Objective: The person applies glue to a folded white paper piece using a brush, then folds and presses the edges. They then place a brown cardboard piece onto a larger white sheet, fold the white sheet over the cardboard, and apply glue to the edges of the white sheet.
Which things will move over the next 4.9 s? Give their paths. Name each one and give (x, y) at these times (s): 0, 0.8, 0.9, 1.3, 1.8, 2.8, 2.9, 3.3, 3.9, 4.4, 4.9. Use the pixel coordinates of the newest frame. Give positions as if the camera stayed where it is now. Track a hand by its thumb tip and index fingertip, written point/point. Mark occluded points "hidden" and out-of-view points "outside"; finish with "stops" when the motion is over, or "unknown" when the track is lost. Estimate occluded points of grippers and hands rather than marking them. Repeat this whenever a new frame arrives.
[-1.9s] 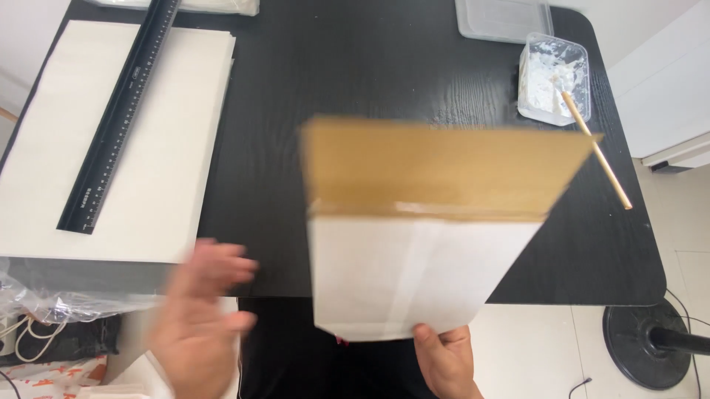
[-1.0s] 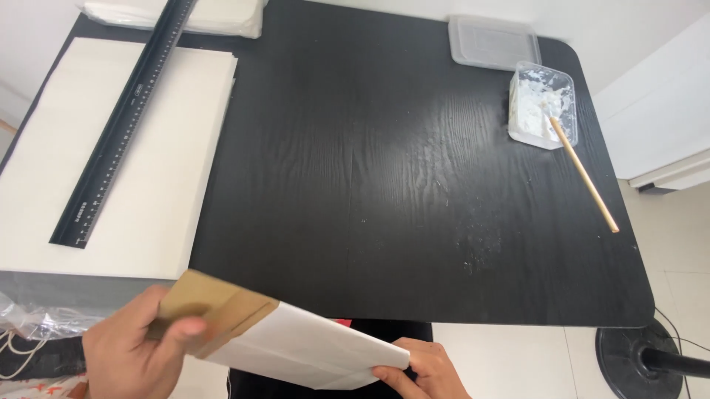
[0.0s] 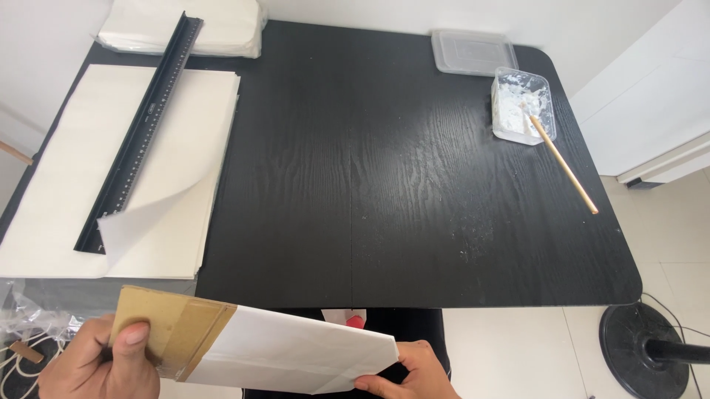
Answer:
brown cardboard template: (205, 338) (191, 313) (217, 298) (349, 220) (380, 234) stops
folded white paper bag: (291, 352) (367, 316) (423, 288) (523, 193) (332, 85) (212, 19) (212, 21) (211, 20) stops
black ruler: (142, 130) (142, 130) (142, 130) (142, 130) (139, 103) (127, 96) (125, 97) (116, 103) (120, 108) (119, 113) (124, 117)
left hand: (140, 317)/(146, 344) (50, 306)/(51, 305) unknown
right hand: (354, 379)/(347, 356) (415, 337)/(409, 324) (474, 323)/(472, 314) (546, 252)/(550, 222) (394, 108)/(415, 83) (254, 25)/(259, 14) (253, 31)/(260, 16) (258, 34)/(267, 12) (231, 80)/(216, 59) (208, 222)/(196, 223) (197, 226)/(193, 220)

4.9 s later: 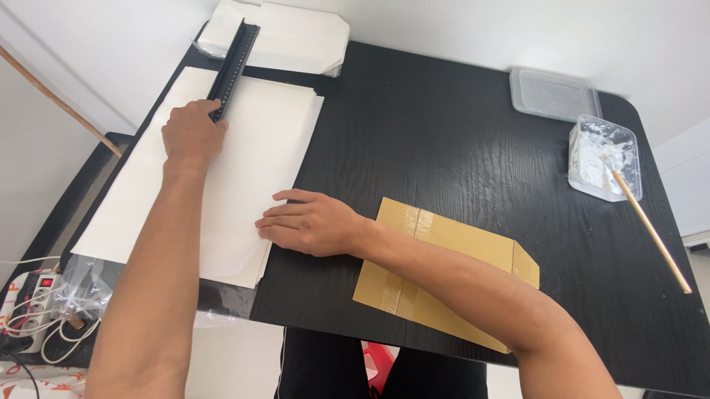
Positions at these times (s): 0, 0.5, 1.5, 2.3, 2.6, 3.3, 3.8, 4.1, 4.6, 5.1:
brown cardboard template: (442, 290) (442, 290) (573, 328) (500, 194) (441, 211) (444, 205) stops
white paper sheet: (213, 177) (314, 211) (383, 223) (419, 242) (421, 241) (421, 241) (422, 234) (425, 229) (430, 226) (435, 225)
left hand: (218, 123)/(213, 105) (219, 122)/(216, 101) (393, 200)/(408, 192) (409, 225)/(408, 197) (389, 200)/(389, 187) (408, 186)/(397, 167) (389, 185)/(392, 169) (392, 183)/(391, 167) (389, 195)/(386, 188) (393, 195)/(396, 184)
right hand: (268, 242)/(264, 234) (353, 303)/(344, 294) outside/(616, 364) (509, 174)/(510, 126) (470, 179)/(473, 161) (488, 202)/(491, 188) (500, 206)/(496, 191) (498, 209)/(493, 196) (496, 217)/(498, 213) (497, 206)/(501, 209)

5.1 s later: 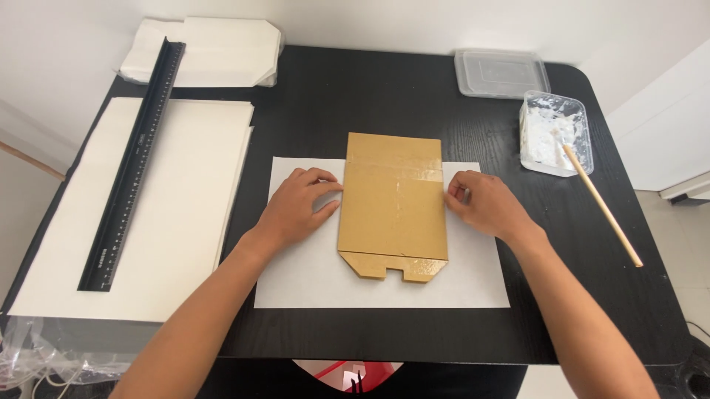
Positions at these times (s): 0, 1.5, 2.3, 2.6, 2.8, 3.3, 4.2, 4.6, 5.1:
brown cardboard template: (393, 205) (386, 190) stops
right hand: (447, 200)/(452, 201) (446, 201)/(440, 190) stops

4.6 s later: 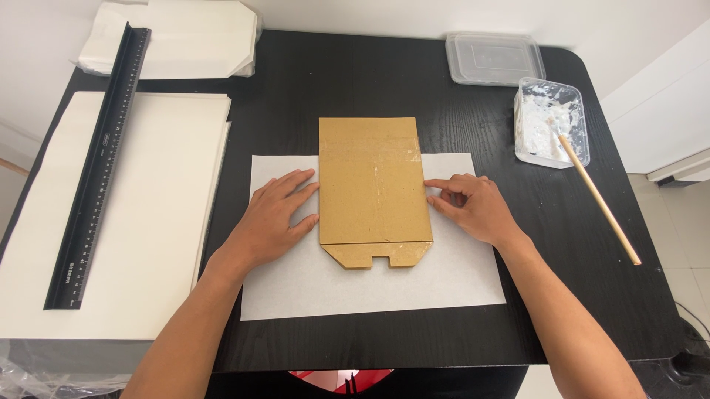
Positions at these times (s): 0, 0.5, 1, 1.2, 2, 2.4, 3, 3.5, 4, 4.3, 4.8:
brown cardboard template: (373, 191) (373, 191) (373, 191) (373, 191) (373, 191) (373, 191) (373, 191) (373, 191) (390, 192) (395, 183) (359, 139)
white paper sheet: (368, 233) (368, 233) (368, 233) (368, 233) (367, 234) (372, 234) (379, 232) (376, 232) (378, 228) (388, 223) (389, 224)
left hand: (320, 213)/(318, 185) (320, 214)/(318, 185) (320, 214)/(318, 185) (320, 214)/(318, 185) (291, 206)/(275, 163) (298, 194)/(284, 183) (412, 209)/(378, 197) (352, 214)/(372, 204) (364, 222)/(378, 210) (374, 226)/(387, 209) (373, 229)/(386, 209)
right hand: (430, 200)/(427, 184) (428, 198)/(427, 184) (428, 196)/(427, 183) (428, 197)/(426, 183) (421, 211)/(422, 183) (421, 211)/(425, 180) (420, 211)/(424, 181) (422, 208)/(424, 180) (444, 190)/(460, 154) (447, 187)/(469, 142) (459, 192)/(477, 148)

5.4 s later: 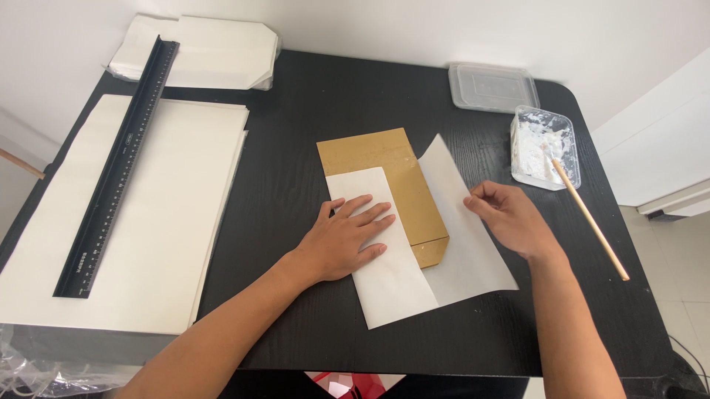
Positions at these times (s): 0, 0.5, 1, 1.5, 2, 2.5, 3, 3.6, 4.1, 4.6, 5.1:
left hand: (385, 244)/(394, 219) (388, 247)/(391, 213) (388, 250)/(380, 202) (383, 248)/(382, 200) (382, 243)/(383, 201) (377, 230)/(378, 198) (371, 224)/(372, 195) (370, 227)/(373, 195) (374, 228)/(379, 199) stops
right hand: (466, 201)/(468, 213) (397, 222)/(406, 227) (403, 209)/(394, 202) (401, 198)/(390, 172) (393, 206)/(379, 182) (415, 192)/(404, 161) (404, 199)/(398, 163) (390, 204)/(385, 176) (385, 205)/(379, 180) (384, 206)/(388, 172) (402, 195)/(402, 162)

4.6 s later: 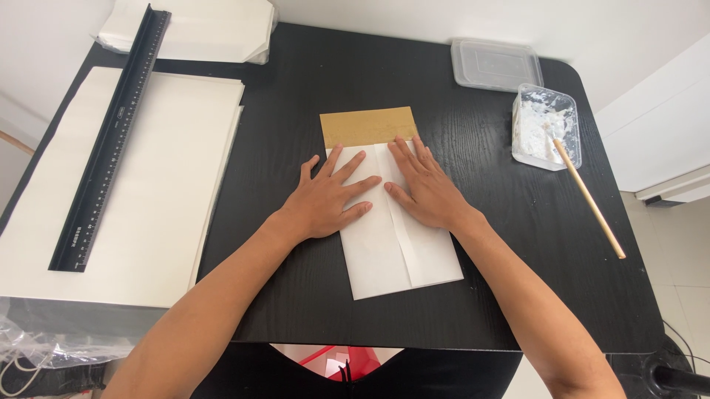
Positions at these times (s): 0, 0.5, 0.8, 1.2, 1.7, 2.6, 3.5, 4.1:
brown cardboard template: (368, 130) (368, 130) (368, 130) (368, 130) (368, 130) (368, 130) (368, 130) (339, 148)
left hand: (371, 205)/(379, 179) (371, 204)/(378, 180) (371, 204)/(380, 179) (371, 205)/(377, 177) (371, 205)/(369, 173) (336, 274)/(352, 249) (344, 239)/(359, 219) (382, 252)/(393, 228)
right hand: (382, 183)/(386, 148) (400, 172)/(400, 138) (399, 175)/(402, 140) (396, 183)/(397, 150) (391, 185)/(382, 158) (385, 186)/(374, 162) (395, 178)/(378, 150) (403, 209)/(404, 175)

